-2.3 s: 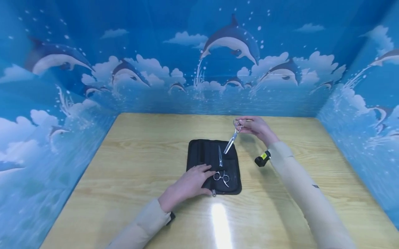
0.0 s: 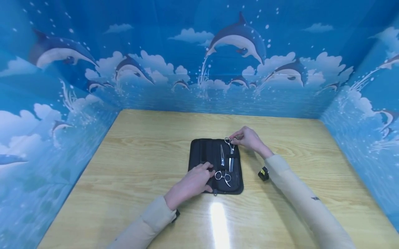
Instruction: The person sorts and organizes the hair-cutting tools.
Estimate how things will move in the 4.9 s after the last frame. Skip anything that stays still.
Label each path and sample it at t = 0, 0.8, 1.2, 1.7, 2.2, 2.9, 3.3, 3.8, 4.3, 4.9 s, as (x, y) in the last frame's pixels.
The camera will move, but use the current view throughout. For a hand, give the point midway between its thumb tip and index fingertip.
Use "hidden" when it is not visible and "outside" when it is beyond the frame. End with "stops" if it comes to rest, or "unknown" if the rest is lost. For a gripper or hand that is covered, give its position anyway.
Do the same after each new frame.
silver thinning scissors: (232, 153) (231, 160) (231, 161) stops
right hand: (230, 141) (231, 144) (232, 146) (232, 147) (236, 144) stops

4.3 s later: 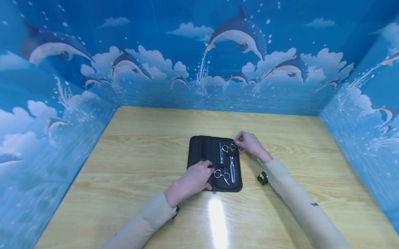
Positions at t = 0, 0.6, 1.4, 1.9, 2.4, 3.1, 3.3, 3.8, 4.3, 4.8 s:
black zippered tool case: (214, 163) (215, 163) (215, 163) (214, 163) (215, 163) (214, 163) (215, 163) (212, 161) (219, 161) (224, 162)
left hand: (213, 180) (213, 180) (212, 181) (213, 181) (213, 179) (188, 154) (191, 155) (191, 147) (211, 145) (233, 169)
right hand: (235, 142) (235, 143) (235, 141) (235, 143) (237, 144) (240, 153) (240, 154) (238, 158) (237, 158) (238, 155)

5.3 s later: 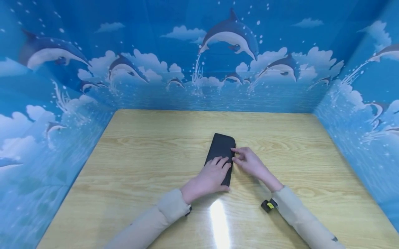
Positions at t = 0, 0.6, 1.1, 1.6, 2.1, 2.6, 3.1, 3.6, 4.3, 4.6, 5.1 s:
black zippered tool case: (219, 160) (219, 159) (213, 152) stops
left hand: (230, 177) (225, 178) (205, 164) (201, 156) (194, 142) (183, 142) (183, 143) (181, 146) (179, 152) stops
right hand: (232, 153) (226, 142) (232, 148) (228, 153) (217, 155) stops

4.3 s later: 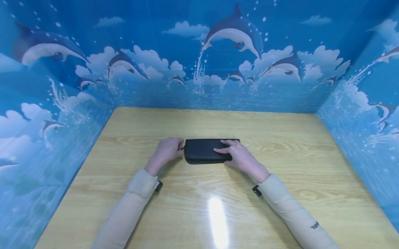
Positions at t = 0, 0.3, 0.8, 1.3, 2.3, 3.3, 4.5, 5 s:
left hand: (179, 152) (180, 150) (180, 150) (180, 157) (189, 164) (202, 164) (220, 163) (219, 161)

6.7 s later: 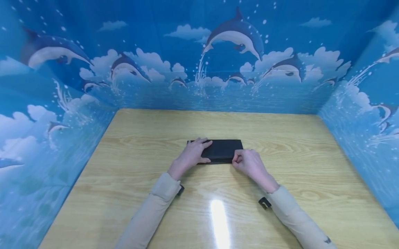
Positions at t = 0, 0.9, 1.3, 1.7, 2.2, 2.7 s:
right hand: (234, 163) (242, 162) (245, 160) (246, 153) (244, 144) unknown

